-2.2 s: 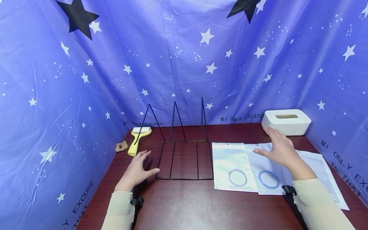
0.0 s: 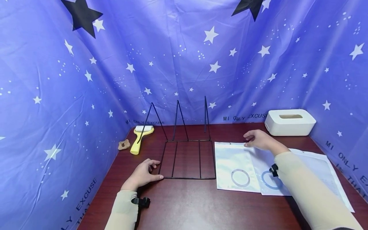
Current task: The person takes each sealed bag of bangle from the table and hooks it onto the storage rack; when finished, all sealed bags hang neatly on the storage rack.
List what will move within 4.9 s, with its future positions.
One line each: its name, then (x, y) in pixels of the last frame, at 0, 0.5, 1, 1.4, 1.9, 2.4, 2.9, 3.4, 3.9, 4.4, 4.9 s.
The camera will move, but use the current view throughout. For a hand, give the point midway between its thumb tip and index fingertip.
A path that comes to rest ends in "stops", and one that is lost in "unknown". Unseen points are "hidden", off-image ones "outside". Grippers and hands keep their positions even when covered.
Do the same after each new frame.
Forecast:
sealed bag with pale pink bangle: (235, 166) (236, 166) (236, 166) (235, 165) (235, 161) (236, 160) (236, 157) (236, 154) (235, 153) (236, 147) (242, 147)
right hand: (248, 142) (246, 144) (246, 147) (247, 145) (249, 139) (250, 138) (254, 134) (257, 132) (257, 132) (261, 132) (271, 130)

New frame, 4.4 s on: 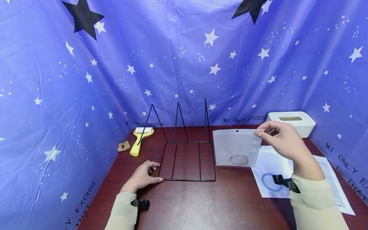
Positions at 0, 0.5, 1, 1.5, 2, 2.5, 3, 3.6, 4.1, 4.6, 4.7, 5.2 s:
sealed bag with pale pink bangle: (236, 149) (242, 149) (239, 152) (233, 151) (223, 154) (214, 154) (203, 157) (194, 161) (187, 162) (181, 161) (180, 161) (172, 162)
left hand: (164, 174) (164, 174) (163, 174) (162, 174) (162, 166) (167, 167) (174, 170) (178, 179) (173, 177) (167, 174) (166, 174) (159, 175)
right hand: (261, 134) (271, 131) (271, 132) (264, 132) (253, 134) (239, 134) (227, 136) (217, 141) (210, 146) (206, 152) (205, 152) (195, 153)

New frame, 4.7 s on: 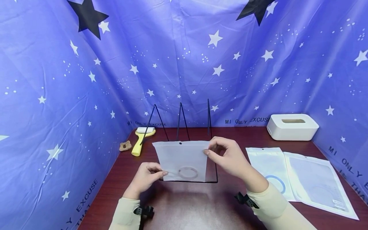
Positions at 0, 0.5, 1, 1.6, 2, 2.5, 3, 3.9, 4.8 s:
sealed bag with pale pink bangle: (182, 162) (174, 163) (166, 162) (158, 160) (154, 160) (150, 161) (147, 162) stops
left hand: (168, 175) (161, 175) (154, 172) (146, 170) (142, 169) (138, 169) (135, 168) stops
right hand: (208, 153) (198, 154) (188, 153) (179, 151) (175, 151) (169, 151) (166, 151) (166, 148) (165, 147)

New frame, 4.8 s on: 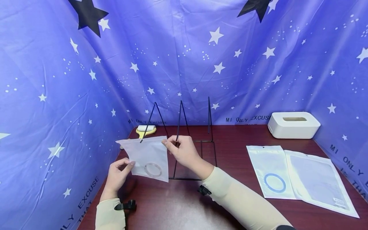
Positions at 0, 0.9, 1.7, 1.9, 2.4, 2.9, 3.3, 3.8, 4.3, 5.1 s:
sealed bag with pale pink bangle: (147, 158) (149, 151) (152, 140) (154, 137) (155, 131) (157, 127) stops
left hand: (135, 165) (137, 165) (141, 152) (142, 149) (143, 143) (145, 139) (146, 139) (145, 139) (143, 140) (157, 153)
right hand: (165, 145) (168, 139) (169, 126) (170, 123) (171, 117) (172, 114) (173, 114) (174, 115) (180, 122) (213, 140)

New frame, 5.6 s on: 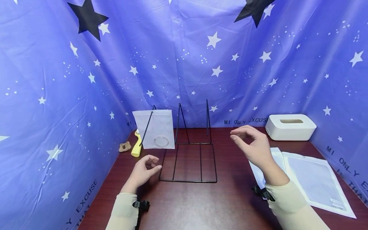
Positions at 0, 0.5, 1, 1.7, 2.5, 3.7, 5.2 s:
sealed bag with blue bangle: (276, 160) (276, 160) (276, 160) (276, 160) (276, 160) (266, 171) (278, 150)
left hand: (161, 165) (164, 169) (166, 172) stops
right hand: (236, 135) (261, 126) (276, 122) (275, 131) (274, 146) (270, 150) (275, 130)

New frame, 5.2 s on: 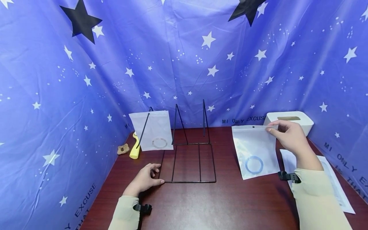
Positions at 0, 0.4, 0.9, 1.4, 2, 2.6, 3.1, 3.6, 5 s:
sealed bag with blue bangle: (255, 151) (254, 147) (258, 144) (258, 144) (249, 149) (232, 155) (218, 159) (208, 161) (181, 160)
left hand: (165, 174) (165, 174) (164, 174) (164, 173) (170, 170) (190, 176) (199, 179) (193, 180) (166, 176)
right hand: (272, 128) (273, 127) (281, 124) (285, 122) (277, 126) (257, 133) (241, 137) (230, 140) (204, 147)

